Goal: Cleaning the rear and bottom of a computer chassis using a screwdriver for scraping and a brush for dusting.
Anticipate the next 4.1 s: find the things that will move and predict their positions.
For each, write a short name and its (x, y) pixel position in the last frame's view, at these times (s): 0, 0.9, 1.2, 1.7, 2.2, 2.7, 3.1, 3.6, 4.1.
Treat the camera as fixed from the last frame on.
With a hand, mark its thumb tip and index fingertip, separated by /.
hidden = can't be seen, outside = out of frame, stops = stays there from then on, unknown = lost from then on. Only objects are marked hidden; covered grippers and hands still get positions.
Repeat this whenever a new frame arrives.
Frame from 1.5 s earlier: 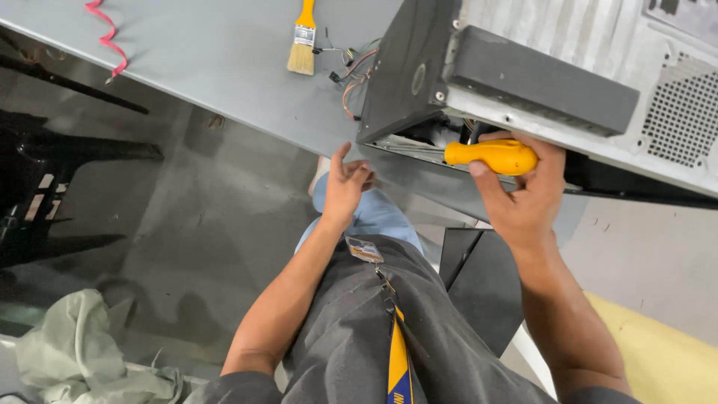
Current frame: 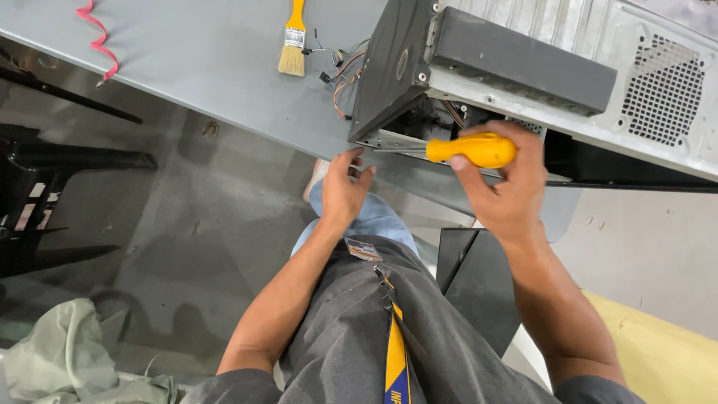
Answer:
yellow-handled screwdriver: (451, 150) (485, 167) (488, 173) (484, 180) (476, 182) (453, 150) (421, 139) (412, 136) (406, 146)
left hand: (371, 168)/(360, 152) (372, 166)/(378, 158) (377, 169)/(378, 167) (376, 171)/(378, 164) (378, 175)/(382, 168) (361, 168)/(353, 149) (360, 167)/(347, 146) (360, 168)/(348, 146) (359, 160)/(341, 132)
right hand: (456, 155)/(490, 126) (495, 170)/(541, 144) (500, 177)/(545, 151) (494, 186)/(537, 164) (487, 189)/(517, 162) (461, 156)/(484, 128) (427, 143)/(440, 115) (415, 144)/(429, 112) (405, 148)/(421, 124)

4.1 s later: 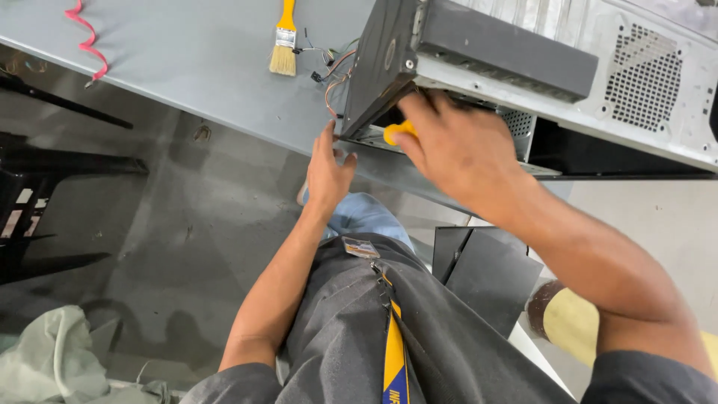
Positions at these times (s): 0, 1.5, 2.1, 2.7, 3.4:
left hand: (352, 154)/(333, 126) (353, 140)/(340, 130) (354, 139)/(340, 129) (354, 140)/(341, 130) (343, 146)/(341, 129)
right hand: (397, 135)/(413, 112) (400, 140)/(416, 110) (406, 132)/(420, 107) (400, 131)/(423, 119) (414, 133)/(427, 110)

